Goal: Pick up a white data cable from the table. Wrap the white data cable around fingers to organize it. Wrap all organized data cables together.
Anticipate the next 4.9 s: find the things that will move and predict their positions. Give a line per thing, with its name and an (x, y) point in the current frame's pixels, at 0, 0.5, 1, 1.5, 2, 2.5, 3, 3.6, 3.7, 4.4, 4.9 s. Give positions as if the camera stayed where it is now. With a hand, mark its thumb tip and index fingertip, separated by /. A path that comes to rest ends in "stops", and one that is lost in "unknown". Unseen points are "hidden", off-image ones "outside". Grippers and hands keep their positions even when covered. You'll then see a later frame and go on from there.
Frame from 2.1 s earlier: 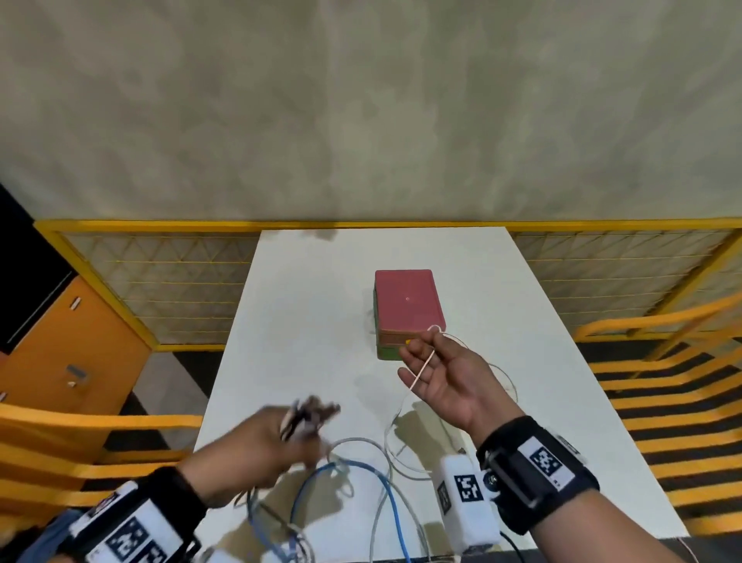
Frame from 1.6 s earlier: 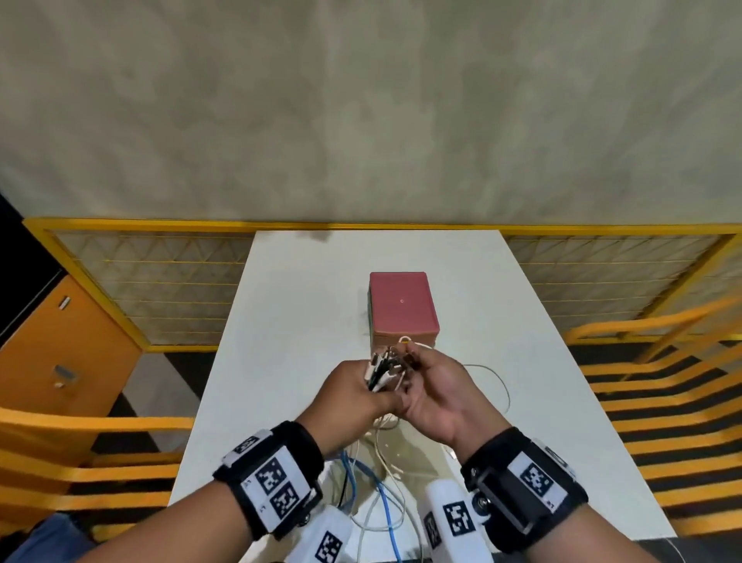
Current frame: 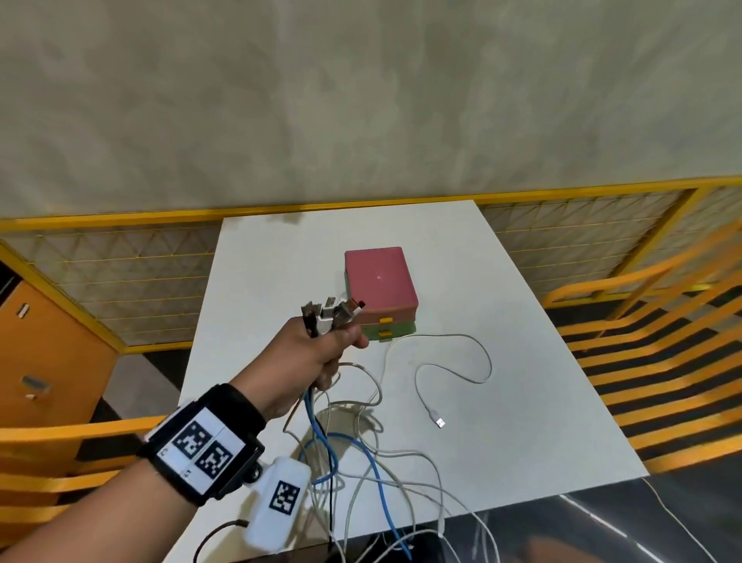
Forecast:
bundle of white, blue and black data cables: hidden (319, 382) (347, 351) (357, 337) (329, 363) (255, 448) (350, 377) (334, 421) (367, 395) (332, 474) (324, 396)
white data cable: (475, 374) (475, 373) (397, 313) (416, 292) (379, 273) (386, 328) (388, 344) (386, 380) (373, 425) (444, 405) hidden

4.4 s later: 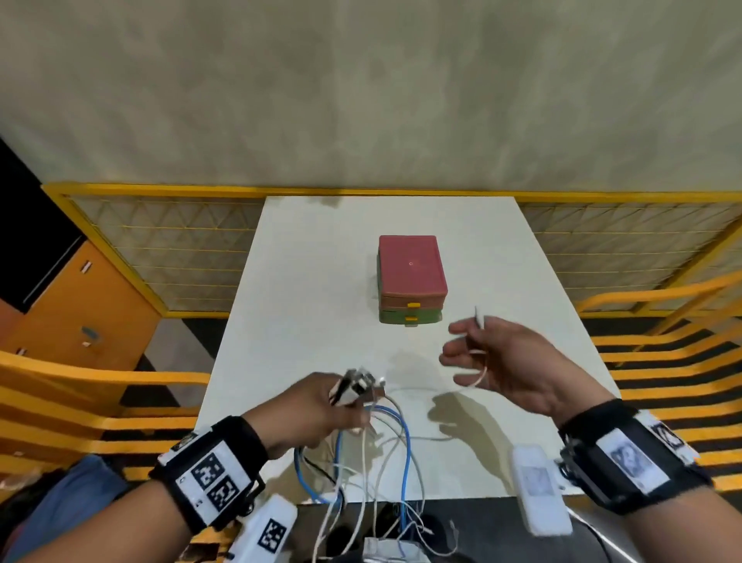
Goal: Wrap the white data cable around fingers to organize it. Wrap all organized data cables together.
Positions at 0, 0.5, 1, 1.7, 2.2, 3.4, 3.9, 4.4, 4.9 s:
bundle of white, blue and black data cables: (354, 432) (356, 353) (402, 289) (350, 272) (388, 310) (325, 284) (373, 345) (366, 286) (345, 277)
left hand: (371, 420)/(361, 415) (396, 276)/(402, 294) (474, 220)/(479, 246) (350, 137)/(439, 182) (400, 319)/(414, 340) (337, 201)/(367, 179) (375, 376)/(374, 382) (376, 242)/(409, 256) (364, 235)/(387, 228)
right hand: (469, 326)/(452, 330) (477, 534)/(486, 515) (370, 321)/(366, 271) (373, 371)/(359, 379) (402, 320)/(400, 324) (352, 388)/(350, 389) (378, 345)/(381, 352) (369, 289)/(340, 255) (351, 329)/(374, 264)

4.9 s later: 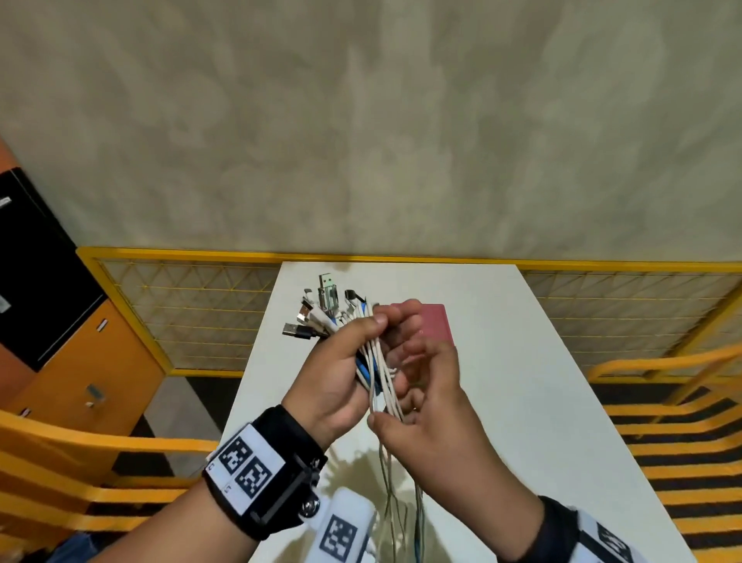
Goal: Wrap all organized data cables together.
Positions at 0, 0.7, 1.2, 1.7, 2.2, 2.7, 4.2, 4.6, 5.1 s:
bundle of white, blue and black data cables: (369, 362) (351, 393) (370, 362) (370, 353) (355, 333) (408, 348) (420, 413) stops
left hand: (387, 322)/(407, 317) (375, 355)/(383, 374) (386, 372)/(390, 375) (385, 317)/(413, 342) (358, 290)/(362, 294) (425, 322)/(424, 348) (427, 422)/(438, 392) (430, 415)/(432, 379) (441, 426)/(443, 402)
right hand: (373, 411)/(398, 353) (407, 444)/(420, 445) (395, 376)/(403, 383) (380, 369)/(368, 351) (387, 400)/(394, 352) (427, 350)/(404, 358) (406, 402)/(424, 333) (400, 409)/(420, 328) (395, 404)/(412, 316)

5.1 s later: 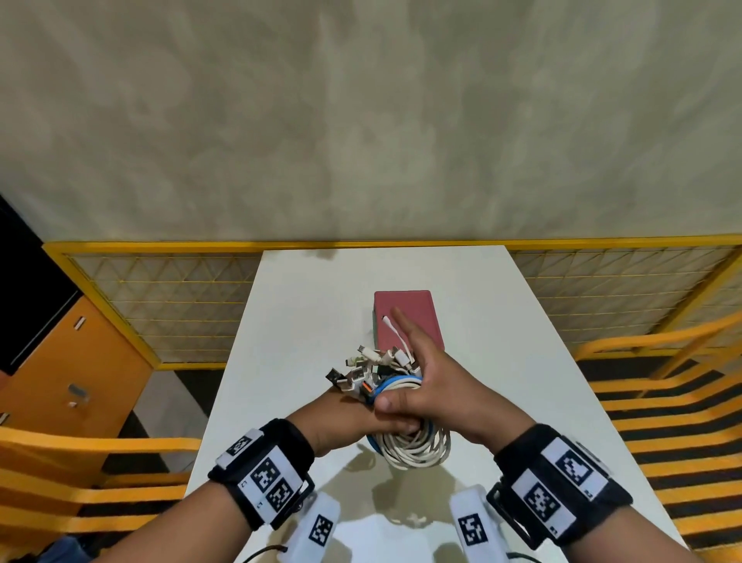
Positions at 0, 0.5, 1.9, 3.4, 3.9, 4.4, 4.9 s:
bundle of white, blue and black data cables: (402, 412) (396, 367) (399, 375) (337, 304) (342, 320) (358, 366) (376, 399)
left hand: (420, 428)/(423, 400) (412, 368)/(420, 332) (406, 347)/(410, 325) (320, 275)/(328, 270) (325, 288)/(334, 279) (353, 336)/(363, 316) (378, 375)/(382, 352)
right hand: (371, 406)/(390, 309) (370, 334)/(386, 272) (381, 291)/(379, 296) (403, 393)/(395, 396) (391, 391)/(370, 387) (405, 355)/(395, 323) (404, 368)/(376, 365)

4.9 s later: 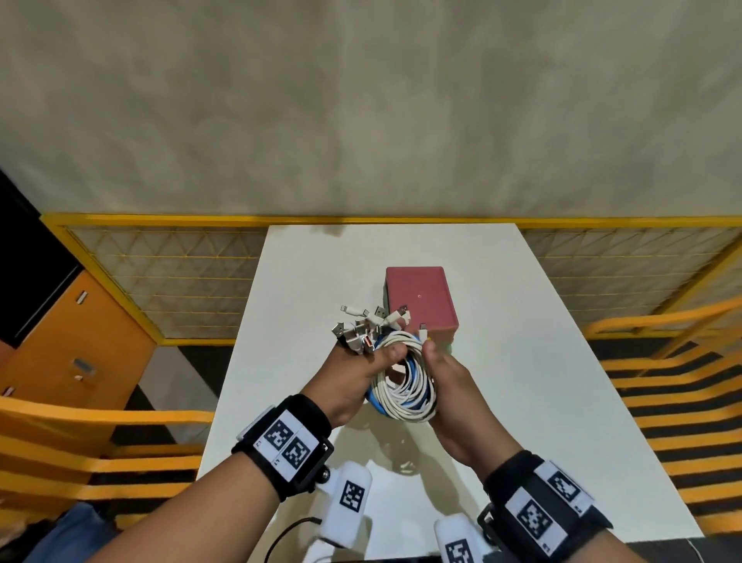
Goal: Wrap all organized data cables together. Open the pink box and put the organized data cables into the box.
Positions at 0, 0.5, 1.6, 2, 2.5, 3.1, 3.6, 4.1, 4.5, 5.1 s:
bundle of white, blue and black data cables: (398, 371) (423, 373) (394, 372) (390, 371) (413, 373) (444, 373) (439, 375) (430, 364) stops
pink drawer with yellow handle: (431, 334) (431, 334) (425, 329) (437, 339) (451, 342) (458, 333) stops
left hand: (400, 347)/(403, 325) (430, 349)/(436, 350) (392, 355)/(398, 342) (389, 353)/(397, 344) (415, 353)/(422, 352) (464, 353)/(445, 361) (423, 348)/(422, 344) (407, 343)/(412, 340) (411, 348)/(414, 352) (407, 347)/(413, 339)
right hand: (426, 341)/(397, 337) (446, 349)/(422, 346) (427, 342)/(425, 343) (436, 373)/(434, 378) (450, 379)/(446, 393) (466, 371)/(445, 355) (455, 366)/(450, 371) (441, 350)/(441, 348) (441, 348)/(437, 346) (438, 343)/(440, 348)

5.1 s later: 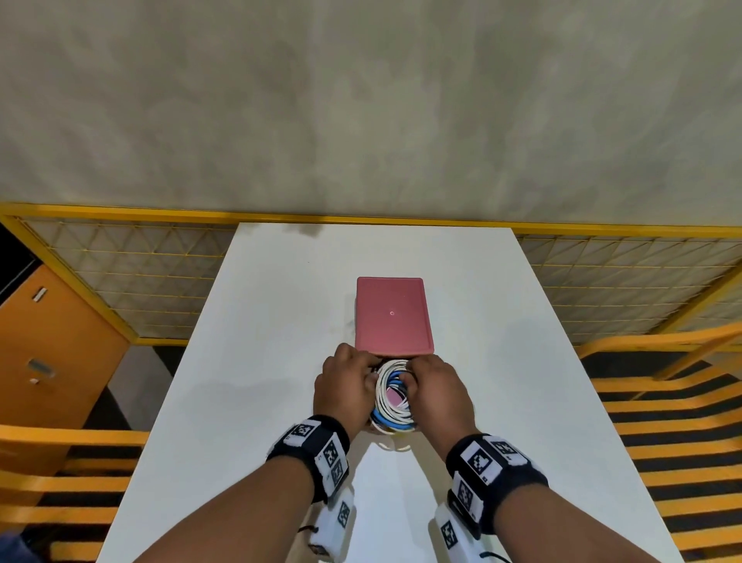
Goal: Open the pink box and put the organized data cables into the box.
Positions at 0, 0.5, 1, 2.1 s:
pink drawer with yellow handle: (393, 402) (393, 402) (396, 399) (387, 353)
left hand: (371, 378)/(379, 367) (383, 400)/(386, 379) (392, 412)/(382, 375) (369, 368)/(367, 335)
right hand: (407, 374)/(411, 378) (393, 386)/(400, 370) (396, 407)/(397, 377) (424, 366)/(424, 345)

